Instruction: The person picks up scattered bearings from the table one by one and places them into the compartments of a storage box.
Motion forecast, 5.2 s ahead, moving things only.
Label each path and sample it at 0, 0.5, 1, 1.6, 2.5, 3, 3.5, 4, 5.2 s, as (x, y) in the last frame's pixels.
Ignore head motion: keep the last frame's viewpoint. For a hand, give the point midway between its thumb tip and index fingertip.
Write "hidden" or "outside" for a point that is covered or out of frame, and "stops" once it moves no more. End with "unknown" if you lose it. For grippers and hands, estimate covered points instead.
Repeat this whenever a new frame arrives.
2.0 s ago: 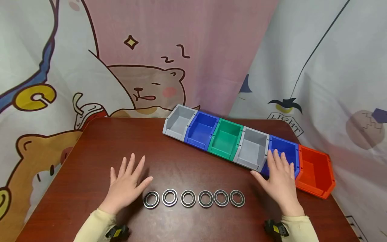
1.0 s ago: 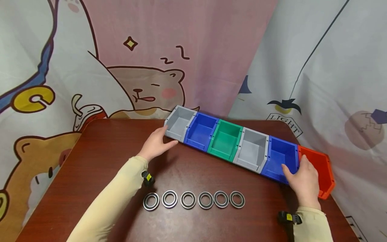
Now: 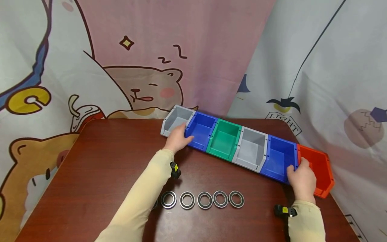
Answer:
multicolored six-compartment storage box: (238, 145) (236, 148) (225, 147) (199, 149) (194, 157) stops
left hand: (191, 130) (185, 137) (169, 139) (139, 146) (134, 156) stops
right hand: (303, 164) (302, 163) (290, 159) (264, 152) (256, 156) (255, 155) (254, 151) (249, 161) (232, 202)

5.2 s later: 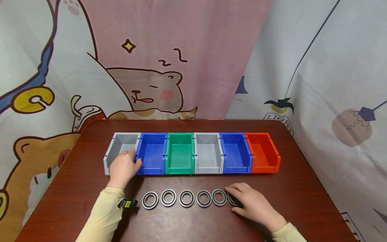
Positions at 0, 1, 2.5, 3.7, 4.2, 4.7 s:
metal ring bearing: (235, 198) (248, 182) (258, 155) stops
right hand: (232, 199) (246, 183) (257, 154) (263, 153) (251, 161) (231, 178)

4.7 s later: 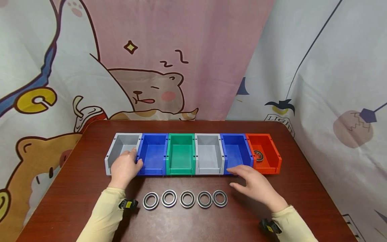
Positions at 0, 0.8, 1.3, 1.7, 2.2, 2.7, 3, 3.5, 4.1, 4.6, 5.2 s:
metal ring bearing: (220, 198) (220, 198) (219, 198) (220, 198) (231, 183) (239, 160) (237, 155) (233, 154) stops
right hand: (231, 179) (216, 197) (216, 201) (218, 200) (228, 184) (237, 160) (235, 155) (231, 154) stops

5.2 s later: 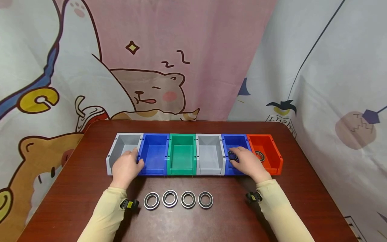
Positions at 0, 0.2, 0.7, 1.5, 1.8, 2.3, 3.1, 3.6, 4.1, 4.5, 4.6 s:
metal ring bearing: (206, 200) (206, 200) (206, 200) (206, 200) (206, 200) (206, 200) (205, 199) (209, 194) (213, 167) (211, 156) (209, 155)
right hand: (232, 156) (233, 157) (231, 160) (215, 180) (208, 192) (203, 203) (204, 203) (206, 194) (211, 168) (208, 157) (208, 155)

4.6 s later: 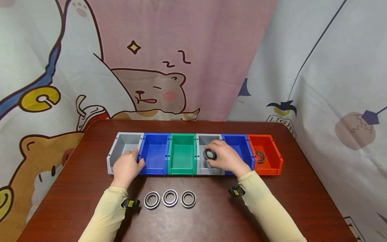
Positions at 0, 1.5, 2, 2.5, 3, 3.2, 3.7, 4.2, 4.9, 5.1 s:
right hand: (208, 155) (206, 157) (206, 157) (206, 154) (228, 151) (239, 148) (263, 146) (281, 147) (282, 151) (282, 152)

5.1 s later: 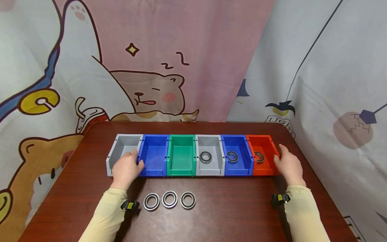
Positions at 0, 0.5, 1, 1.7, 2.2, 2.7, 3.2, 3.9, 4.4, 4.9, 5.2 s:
metal ring bearing: (152, 202) (152, 202) (152, 202) (152, 202) (152, 202) (152, 202) (152, 201) (153, 200) (156, 182) (171, 165) (178, 158)
left hand: (139, 156) (139, 157) (139, 156) (141, 164) (154, 180) (159, 200) (157, 205) (156, 203) (160, 183) (176, 166) (182, 160)

